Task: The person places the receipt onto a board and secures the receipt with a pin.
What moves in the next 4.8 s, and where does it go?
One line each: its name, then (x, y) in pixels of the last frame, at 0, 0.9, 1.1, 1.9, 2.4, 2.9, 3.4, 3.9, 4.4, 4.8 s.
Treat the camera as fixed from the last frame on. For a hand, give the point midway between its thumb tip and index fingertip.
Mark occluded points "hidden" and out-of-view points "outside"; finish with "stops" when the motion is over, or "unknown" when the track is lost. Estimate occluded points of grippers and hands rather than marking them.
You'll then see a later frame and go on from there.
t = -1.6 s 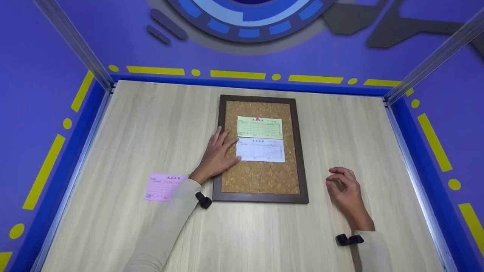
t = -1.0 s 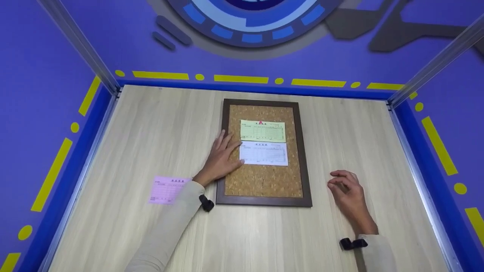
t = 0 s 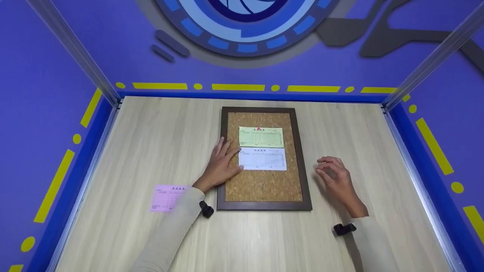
red push pin: (315, 168) (296, 159) (292, 157) (284, 155) (279, 153) (274, 153) (269, 154) (265, 151) (262, 149) (260, 149)
right hand: (320, 174) (300, 163) (296, 161) (287, 159) (282, 158) (277, 156) (272, 158) (267, 154) (266, 153) (264, 152)

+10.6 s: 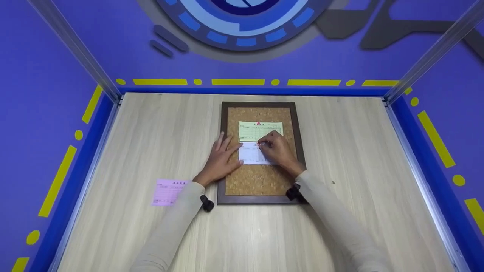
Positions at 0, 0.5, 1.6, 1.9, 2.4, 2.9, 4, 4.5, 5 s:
right hand: (263, 147) (270, 146) (293, 150) (296, 154) (299, 155) (300, 158) stops

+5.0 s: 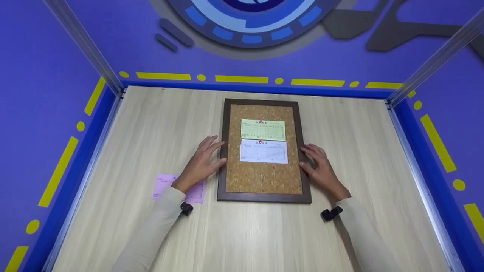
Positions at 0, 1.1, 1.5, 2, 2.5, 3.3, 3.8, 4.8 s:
pink receipt: (179, 189) (179, 189) (179, 189) (179, 189) (179, 189) (178, 186) (177, 181) (181, 175)
left hand: (227, 154) (197, 163) (183, 168) (176, 172) (166, 177) (161, 180) (161, 174) (164, 168)

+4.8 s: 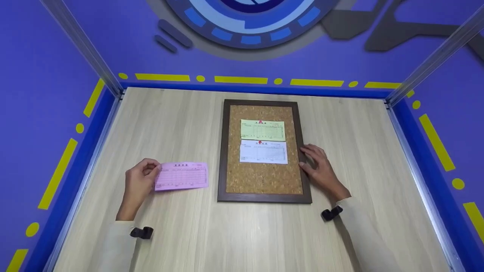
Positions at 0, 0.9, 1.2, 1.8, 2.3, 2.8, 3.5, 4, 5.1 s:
pink receipt: (182, 176) (185, 171) (187, 169) (190, 166) (195, 163) (196, 159) (209, 158) (223, 158) (240, 159)
left hand: (164, 169) (168, 164) (169, 161) (173, 158) (178, 156) (178, 153) (192, 151) (207, 150) (223, 149)
right hand: (302, 158) (302, 159) (302, 159) (303, 158) (300, 157) (292, 161) (281, 166) (272, 167) (266, 168)

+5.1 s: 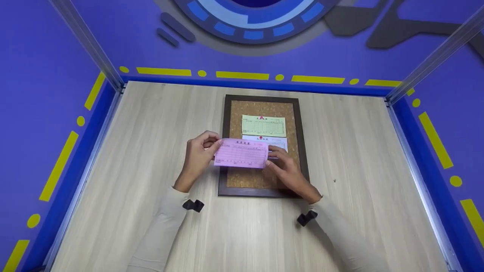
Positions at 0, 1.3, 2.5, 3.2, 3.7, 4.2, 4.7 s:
pink receipt: (241, 153) (263, 160) (264, 170) stops
left hand: (225, 144) (243, 150) (244, 160) stops
right hand: (267, 163) (287, 169) (290, 180) stops

